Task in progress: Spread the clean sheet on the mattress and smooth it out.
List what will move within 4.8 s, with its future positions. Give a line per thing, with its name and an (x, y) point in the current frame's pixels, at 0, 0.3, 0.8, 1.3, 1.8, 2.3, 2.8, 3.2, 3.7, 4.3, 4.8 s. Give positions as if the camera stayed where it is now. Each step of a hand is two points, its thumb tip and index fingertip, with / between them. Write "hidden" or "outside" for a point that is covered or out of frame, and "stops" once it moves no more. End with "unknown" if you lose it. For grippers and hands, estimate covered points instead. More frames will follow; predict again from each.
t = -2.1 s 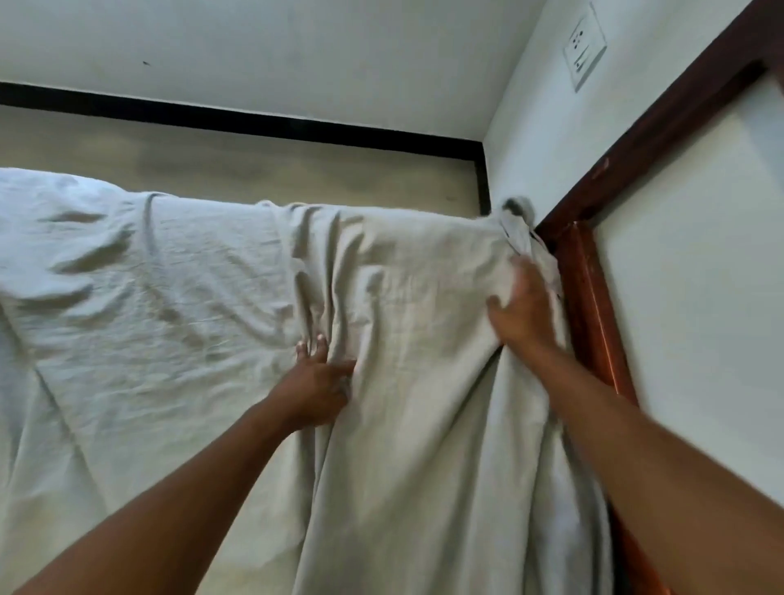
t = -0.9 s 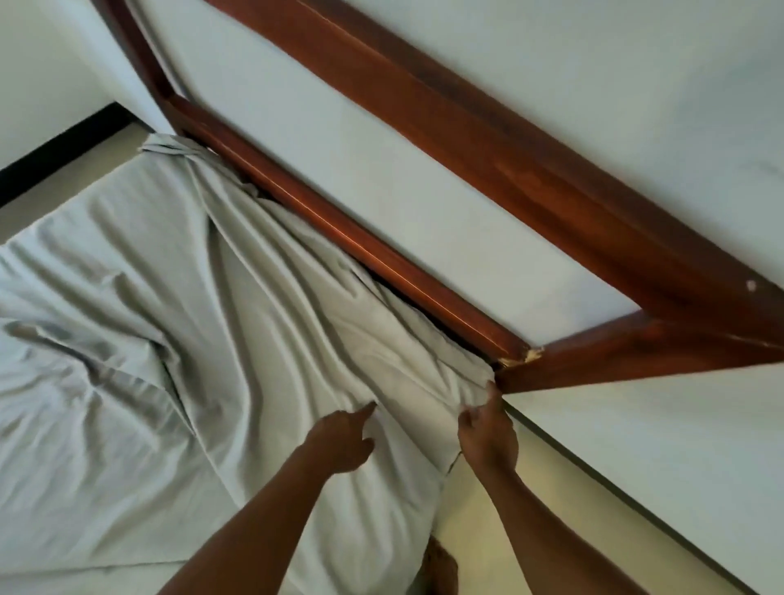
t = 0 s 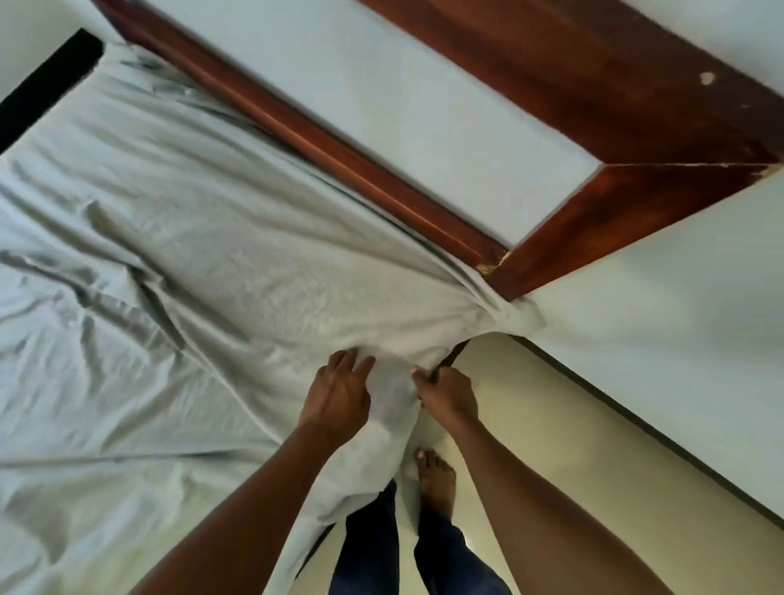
light grey bed sheet: (172, 331) (74, 431) (73, 493) outside outside outside outside outside stops
left hand: (356, 391)/(366, 362) (271, 495)/(277, 453) outside outside outside outside outside unknown
right hand: (414, 365)/(424, 388) (338, 436)/(353, 448) (265, 581)/(262, 586) outside outside outside outside outside unknown

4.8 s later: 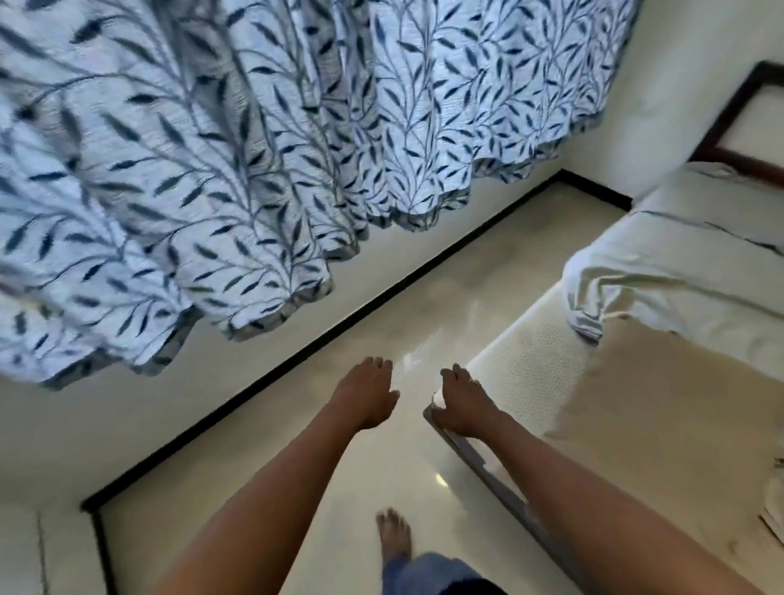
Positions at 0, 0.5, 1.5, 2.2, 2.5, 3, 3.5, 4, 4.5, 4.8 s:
light grey bed sheet: (698, 264) (698, 264) (698, 264) (698, 264) (678, 267) (684, 267) (661, 266) (667, 264) (651, 267) (656, 268)
left hand: (398, 390)/(388, 365) (448, 248)/(448, 235) (601, 141)/(609, 140) (618, 226)/(627, 237) (588, 257)/(611, 269) (609, 257)/(612, 267) (590, 258)/(594, 270) (584, 263)/(583, 270) (574, 269)/(576, 279) (573, 274)/(575, 282)
right hand: (433, 410)/(449, 374) (472, 269)/(498, 258) (616, 170)/(639, 171) (590, 260)/(596, 275) (598, 287)/(594, 296) (538, 301)/(531, 302) (533, 299)/(529, 297) (536, 299)/(528, 301) (514, 312)/(506, 318) (506, 310)/(504, 311)

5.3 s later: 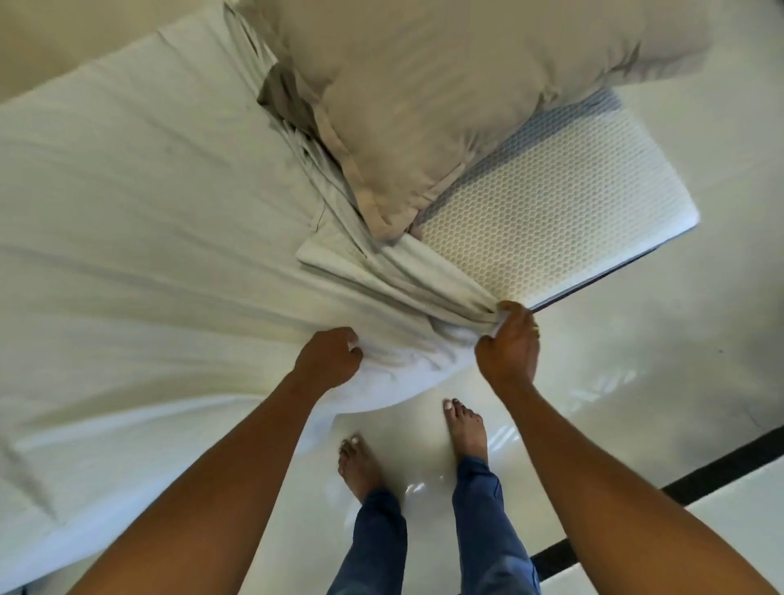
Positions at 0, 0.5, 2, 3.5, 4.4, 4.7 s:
light grey bed sheet: (172, 258) (84, 216) outside outside outside (309, 96)
light beige pillow: (453, 80) (453, 80) (292, 251) (316, 383) stops
darker taupe pillow: (284, 98) (284, 98) (284, 98) (446, 9) (192, 190) (192, 190)
left hand: (357, 350)/(356, 340) (411, 292)/(405, 274) (92, 142)/(139, 174) (238, 54)/(274, 87) (285, 193)/(294, 190) (372, 243)/(349, 235)
right hand: (490, 348)/(499, 314) (540, 318)/(547, 292) (299, 150)/(290, 149) outside (350, 193)/(359, 198) (411, 244)/(411, 236)

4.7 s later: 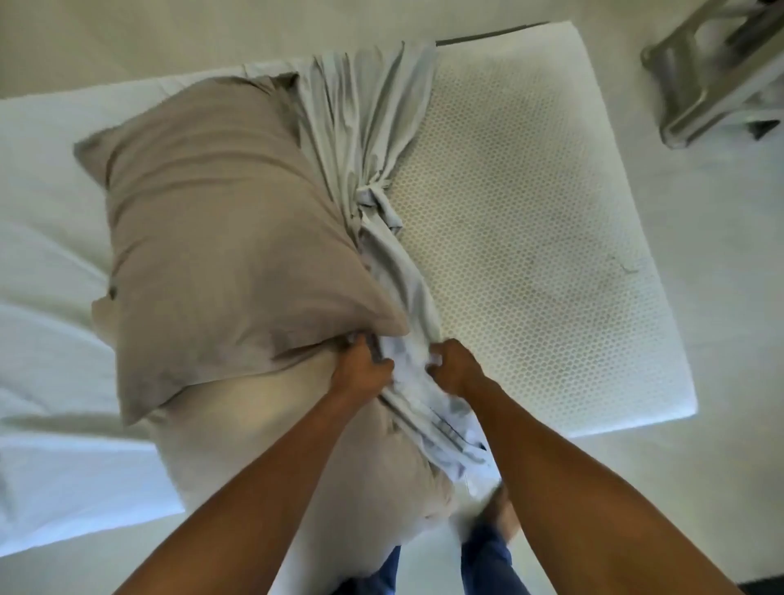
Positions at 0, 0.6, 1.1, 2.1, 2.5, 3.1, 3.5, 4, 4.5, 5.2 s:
light grey bed sheet: (374, 221) (513, 277) (485, 292) (604, 210) (526, 212) (480, 151) (468, 120) (490, 39) outside (550, 94)
left hand: (392, 363)/(371, 340) (592, 390)/(562, 362) (555, 340)/(539, 331) (712, 279)/(701, 287) (613, 161)/(569, 171) (543, 104)/(523, 114) (546, 72)/(543, 72) (591, 35)/(548, 58) (618, 23)/(619, 26) (638, 102)/(620, 103)
right hand: (426, 365)/(428, 351) (632, 378)/(645, 368) (554, 317)/(544, 303) (654, 199)/(634, 212) (585, 127)/(567, 127) (556, 65)/(565, 72) (498, 30)/(507, 56) (544, 13)/(554, 22) (575, 13)/(584, 23) (571, 27)/(569, 31)

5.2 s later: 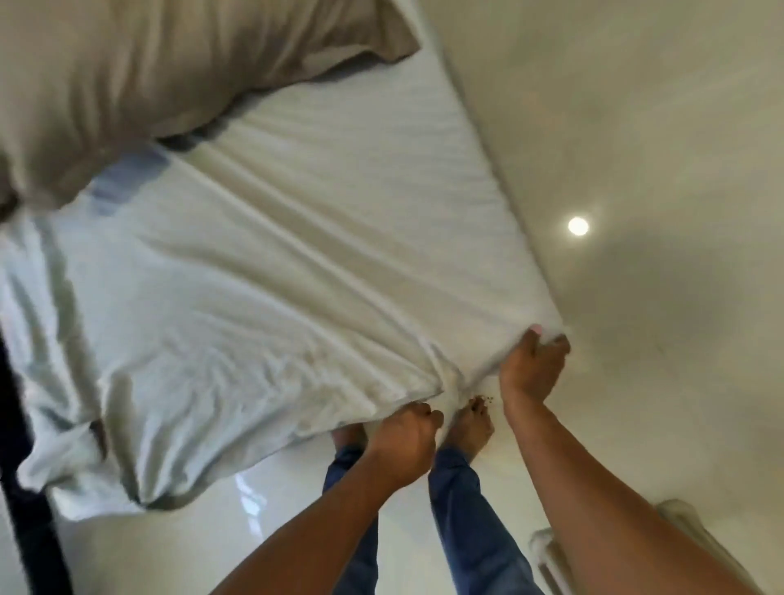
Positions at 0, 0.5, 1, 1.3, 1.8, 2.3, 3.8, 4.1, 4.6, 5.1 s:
light grey bed sheet: (294, 270) (308, 248) (287, 268) (265, 281) (212, 304) (240, 283) (314, 294) (307, 291) (309, 296) (337, 304)
left hand: (423, 439)/(434, 421) (116, 485)/(149, 496) (100, 530)/(128, 551) (7, 532)/(50, 523) unknown
right hand: (537, 331)/(553, 338) (309, 427)/(303, 437) (272, 481)/(267, 498) (141, 527)/(142, 550) (105, 504)/(107, 526) (135, 506)/(132, 516) (325, 451)/(344, 435) (300, 472)/(307, 461) (429, 410)/(427, 419) (489, 478)/(494, 498)

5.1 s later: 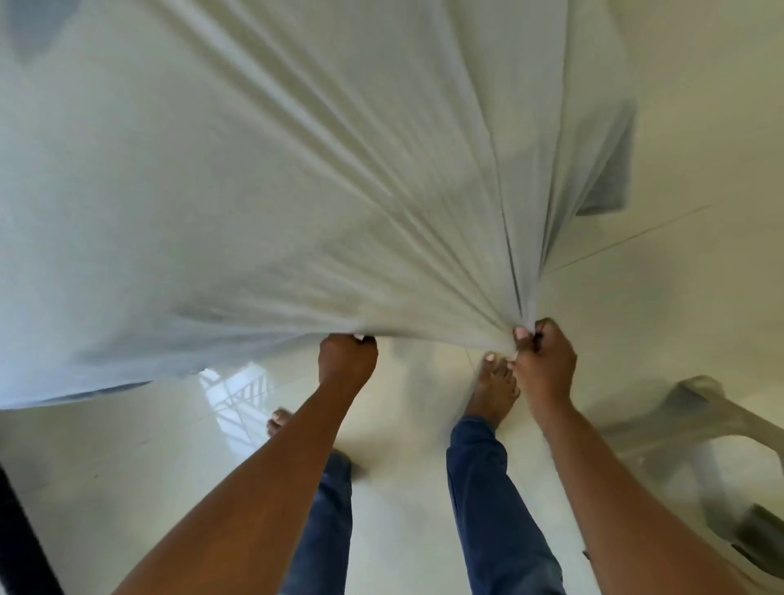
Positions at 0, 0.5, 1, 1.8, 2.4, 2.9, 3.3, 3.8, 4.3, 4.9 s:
light grey bed sheet: (318, 172) (290, 77) (307, 77) (294, 104) (286, 155) (239, 147) (234, 74) stops
darker taupe pillow: outside outside outside outside outside outside outside outside outside (417, 129)
left hand: (368, 340)/(369, 349) (488, 99)/(491, 101) (549, 80)/(562, 42) (587, 95)/outside (604, 91)/outside (591, 109)/(547, 11) (533, 133)/(452, 88) (240, 145)/(197, 105) (79, 106)/(87, 121) outside/(101, 39)
right hand: (518, 331)/(527, 347) (600, 152)/(618, 137) (601, 185)/(603, 183) (620, 165)/(616, 150) (643, 133)/(637, 148) (625, 78)/outside (678, 49)/(644, 74) outside outside (506, 4)/outside

